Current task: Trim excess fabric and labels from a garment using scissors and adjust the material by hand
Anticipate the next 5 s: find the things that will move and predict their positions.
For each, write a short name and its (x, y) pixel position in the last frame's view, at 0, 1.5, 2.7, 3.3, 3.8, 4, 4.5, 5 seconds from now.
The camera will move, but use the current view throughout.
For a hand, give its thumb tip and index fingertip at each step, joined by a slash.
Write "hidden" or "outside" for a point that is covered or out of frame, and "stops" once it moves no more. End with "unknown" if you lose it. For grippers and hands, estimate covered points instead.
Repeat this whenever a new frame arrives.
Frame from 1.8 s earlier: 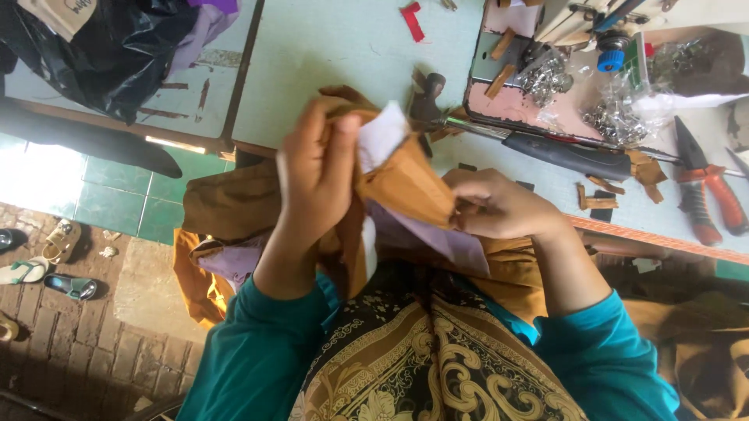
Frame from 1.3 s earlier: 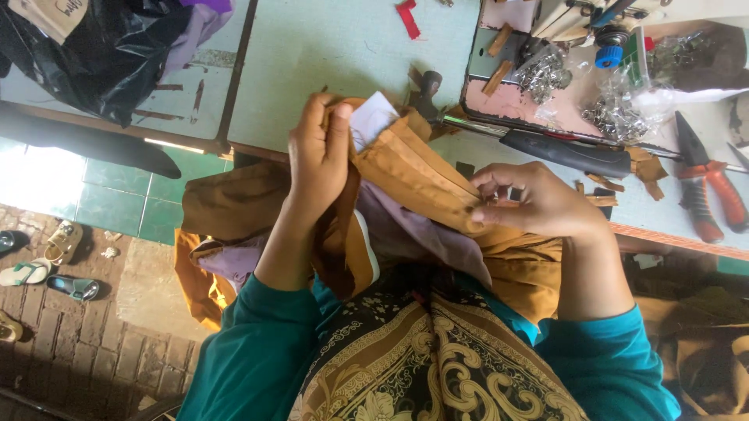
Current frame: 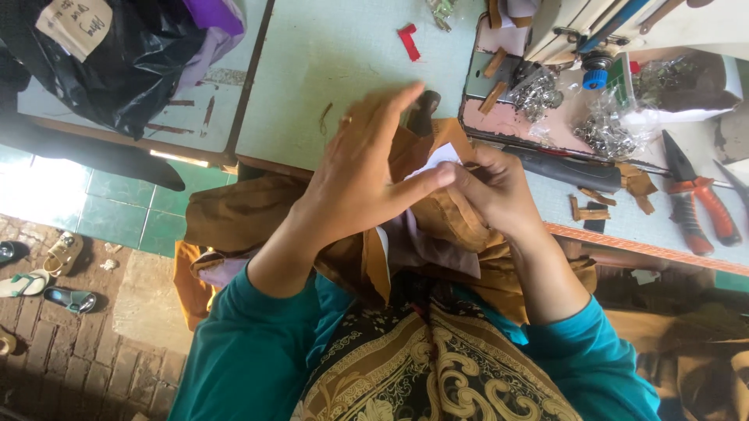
brown garment with lilac lining: (392, 228) (396, 219) (407, 224) (417, 222) (411, 227) (409, 231) (410, 235) (411, 240)
left hand: (448, 173)/(421, 85) (435, 174)/(427, 188) (463, 176)/(451, 187) (477, 176)/(481, 172) (472, 184)/(437, 187) (465, 189)/(462, 184) stops
right hand: (447, 167)/(439, 161) (453, 194)/(468, 195) (456, 187)/(472, 191) (715, 126)/(721, 123) (649, 119)/(615, 125) (614, 129)/(627, 108) (623, 138)/(619, 129) (624, 138)/(616, 134)

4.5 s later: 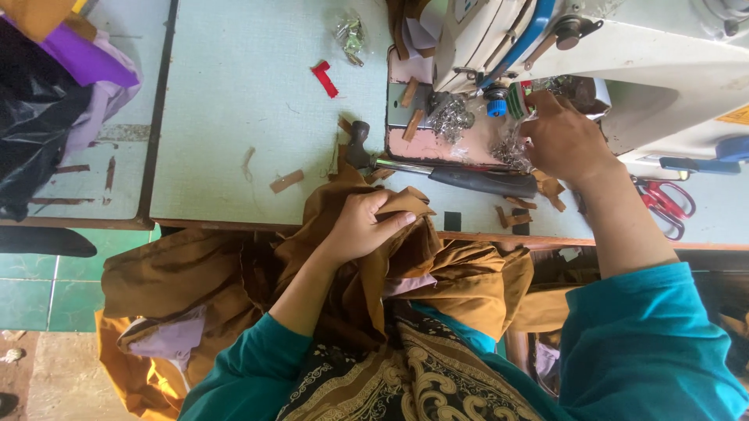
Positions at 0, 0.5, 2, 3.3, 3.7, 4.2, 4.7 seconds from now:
clear plastic bag of metal fasteners: (510, 145) (510, 147) (512, 147) (498, 138) (492, 147) stops
left hand: (404, 218)/(401, 212) (402, 219)/(398, 214) (414, 217)/(375, 219) (413, 215)/(375, 220) (412, 216)/(374, 219) (413, 215)/(382, 220) (425, 216)/(419, 214)
right hand: (531, 151)/(526, 143) (532, 151)/(525, 148) (530, 154)/(522, 156) (532, 133)/(516, 134) (519, 140)/(514, 142) (515, 144)/(507, 141) (541, 127)/(546, 131)

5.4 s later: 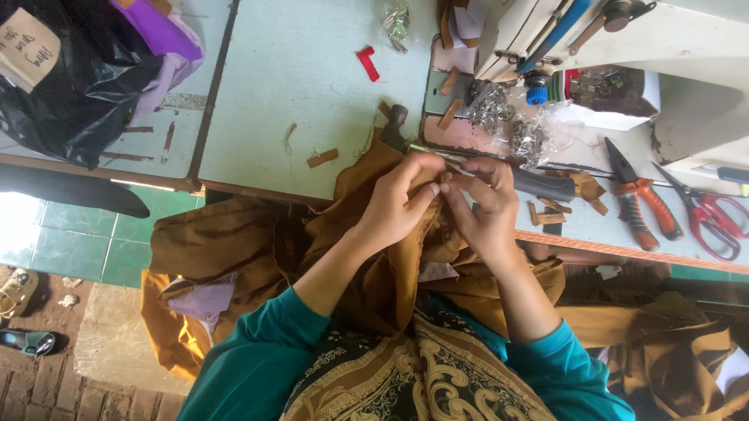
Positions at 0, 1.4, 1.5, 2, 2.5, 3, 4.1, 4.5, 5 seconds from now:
brown garment with lilac lining: (386, 257) (384, 261) (383, 260) (372, 270) (370, 273) (354, 250) (364, 248) (365, 248) (370, 245)
small metal trouser hook: hidden (479, 187) (488, 205) (416, 233) (414, 236) (426, 228) hidden hidden (453, 224)
left hand: (435, 184)/(445, 161) (435, 190)/(446, 175) (426, 192)/(434, 174) (414, 234)/(431, 186) (402, 245)/(414, 219) (423, 229)/(420, 208) (429, 227)/(433, 216) (432, 228)/(436, 218) (456, 225)/(449, 221)
right hand: (447, 181)/(451, 181) (478, 200)/(481, 196) (490, 219)/(490, 219) (411, 239)/(418, 238) (412, 241)/(419, 241) (425, 236)/(429, 230) (430, 238)/(441, 235) (434, 242)/(452, 231) (449, 234)/(459, 231)

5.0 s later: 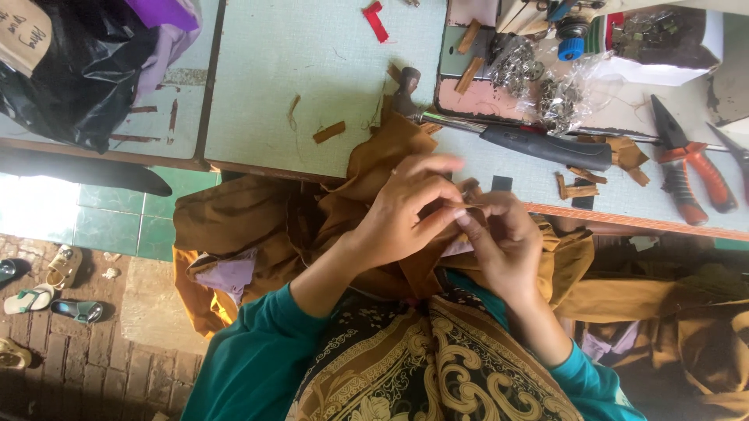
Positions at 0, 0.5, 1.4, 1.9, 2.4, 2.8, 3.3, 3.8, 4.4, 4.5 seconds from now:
brown garment with lilac lining: (374, 228) (401, 250) (405, 253) (405, 256) (376, 230) (369, 229) (393, 249) (389, 245) (393, 247) (396, 247)
small metal trouser hook: (465, 203) (495, 208) hidden hidden hidden hidden hidden hidden hidden hidden
left hand: (466, 207)/(458, 203) (490, 190)/(488, 194) (474, 204)/(476, 198) (486, 204)/(477, 200) (486, 200)/(464, 179) (459, 171)/(465, 169) (464, 172)/(464, 166) (459, 167)/(465, 158) (459, 176)/(462, 162) (464, 173)/(466, 158)
right hand: (461, 214)/(472, 210) (496, 212)/(510, 215) (493, 209)/(490, 217) (504, 213)/(493, 221) (468, 185)/(471, 179) (437, 226)/(453, 211) (492, 168)/(479, 176) (491, 169)/(481, 177) (464, 171)/(457, 181) (472, 167)/(468, 175)

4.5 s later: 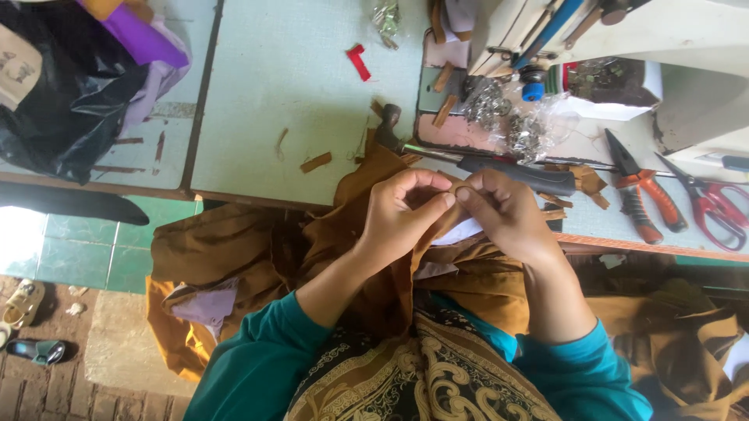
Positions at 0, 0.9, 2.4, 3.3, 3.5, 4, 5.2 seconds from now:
brown garment with lilac lining: (386, 269) (377, 233) (370, 254) stops
small metal backing plate: hidden hidden (491, 200) (476, 203) (479, 200) (474, 203) (469, 203)
left hand: (448, 197)/(449, 183) (464, 201)/(463, 195) (471, 205)/(468, 186) (466, 208)/(473, 191) (466, 209)/(475, 192) (466, 208)/(475, 193) (464, 205)/(465, 190)
right hand: (455, 191)/(451, 199) (574, 85)/(587, 85) (500, 194)/(500, 201) (486, 208)/(484, 217) (490, 209)/(487, 219) (481, 207)/(480, 220) (476, 212)/(478, 197)

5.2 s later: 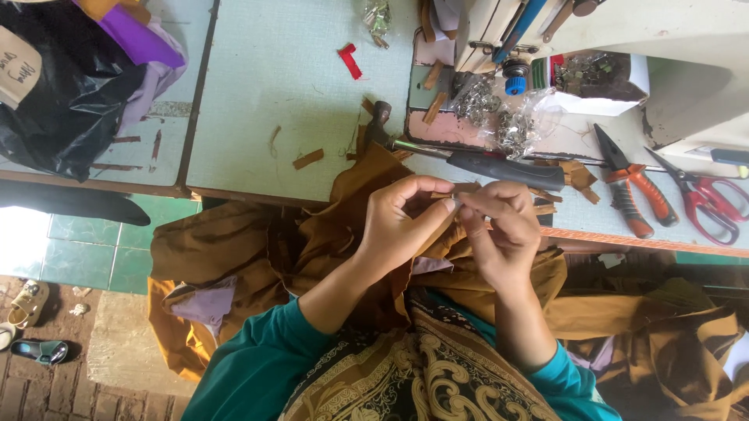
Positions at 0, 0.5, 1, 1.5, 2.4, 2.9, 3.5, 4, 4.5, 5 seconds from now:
brown garment with lilac lining: (357, 246) (358, 245) (359, 245) (364, 246) (362, 249) (360, 249) (365, 249) (363, 248) (369, 257) (371, 262)
small metal backing plate: (455, 198) (459, 196) (463, 195) (467, 194) (458, 202) (452, 195) (452, 201) (444, 199) (438, 193) hidden
left hand: (451, 199)/(452, 184) (450, 197)/(455, 187) (445, 193)/(449, 180) (448, 198)/(458, 187) (452, 204)/(459, 191) (442, 197)/(449, 185) (442, 201)/(438, 152) (436, 200)/(425, 164) (434, 193)/(439, 188) (433, 197)/(438, 188)
right hand: (463, 206)/(464, 191) (459, 203)/(464, 189) (480, 204)/(483, 203) (475, 201)/(474, 197) (464, 207)/(463, 212) (453, 207)/(456, 217) (462, 192)/(461, 202) (447, 194)/(448, 202) (560, 162)/(571, 152) (611, 195)/(641, 198)

